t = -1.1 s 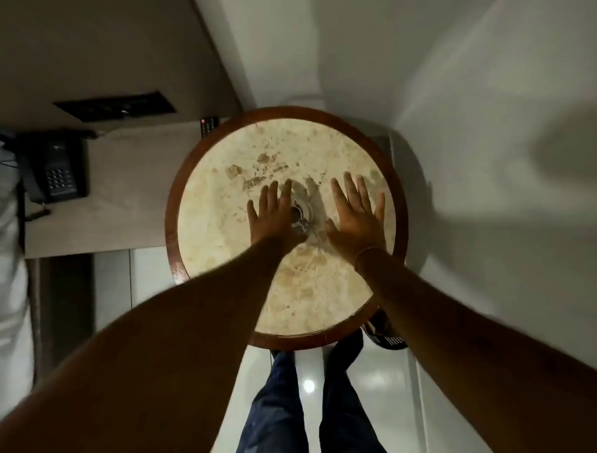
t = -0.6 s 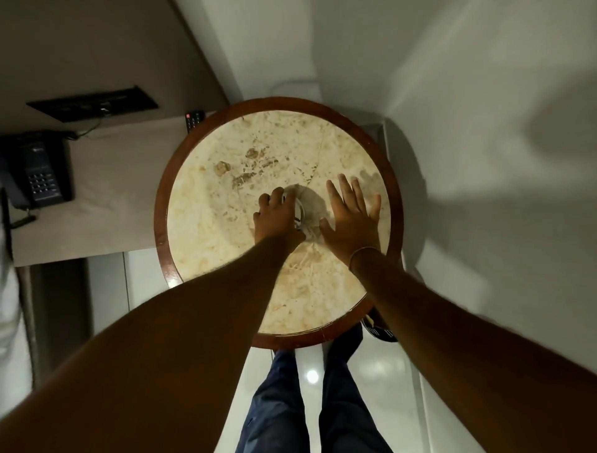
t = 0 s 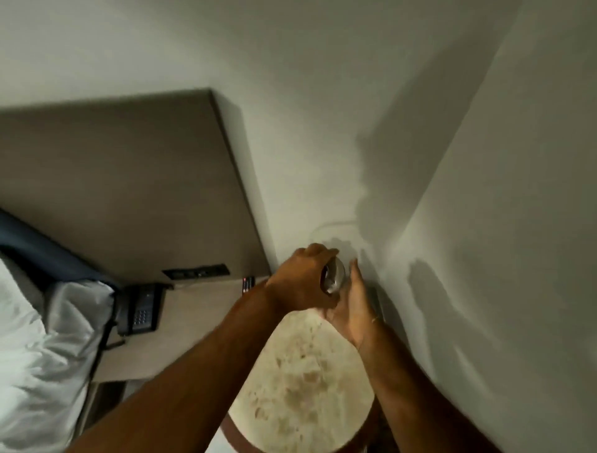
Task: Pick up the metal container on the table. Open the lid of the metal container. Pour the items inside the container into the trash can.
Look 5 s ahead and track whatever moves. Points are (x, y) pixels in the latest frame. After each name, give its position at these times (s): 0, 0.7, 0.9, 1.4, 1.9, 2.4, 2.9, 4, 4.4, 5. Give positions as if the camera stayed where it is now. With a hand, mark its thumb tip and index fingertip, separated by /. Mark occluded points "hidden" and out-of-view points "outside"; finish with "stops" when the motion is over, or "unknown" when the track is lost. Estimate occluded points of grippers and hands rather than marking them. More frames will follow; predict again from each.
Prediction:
ring-shaped metal lid: (329, 276) (342, 214) (345, 211) (339, 186) (330, 271) (342, 366) (332, 379) (322, 391) stops
round metal container base: (332, 277) (348, 217) (351, 214) (354, 215) (433, 291) (447, 446) outside (404, 452) outside outside
left hand: (337, 302)/(335, 249) (355, 247)/(356, 177) (360, 246)/(360, 174) (364, 219)/(344, 139) (356, 294)/(327, 248) (359, 382)/(339, 346) (347, 392)/(329, 359) (337, 405)/(320, 369) stops
right hand: (351, 260)/(320, 268) (351, 191)/(319, 184) (357, 191)/(326, 185) (372, 189)/(335, 186) (464, 273)/(409, 277) (465, 428)/(437, 427) (398, 445)/(405, 444) (387, 444)/(411, 442) (386, 449)/(411, 446) (401, 444)/(409, 446)

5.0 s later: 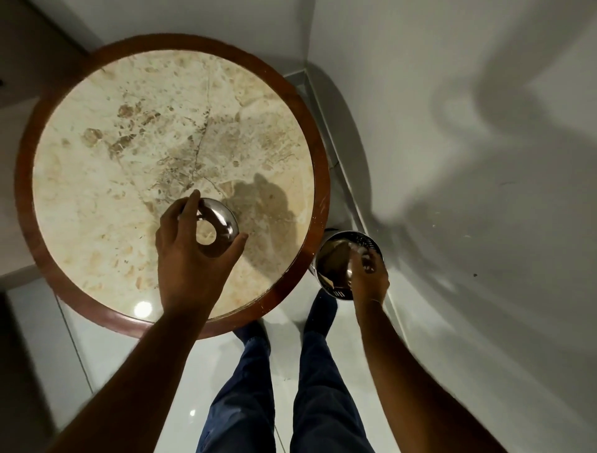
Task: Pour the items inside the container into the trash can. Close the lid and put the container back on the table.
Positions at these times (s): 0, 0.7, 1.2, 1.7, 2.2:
ring-shaped metal lid: (212, 225) (174, 124) (194, 134) (207, 158) (190, 168)
round metal container base: (362, 264) (275, 142) (219, 144) (223, 165) (195, 170)
left hand: (243, 239)/(195, 194) (222, 151)/(168, 68) (225, 175)/(187, 81) (230, 193)/(207, 107) (211, 192)/(182, 137)
right hand: (354, 251)/(363, 248) (297, 104)/(252, 117) (222, 117)/(190, 131) (215, 127)/(189, 137) (244, 139)/(225, 160)

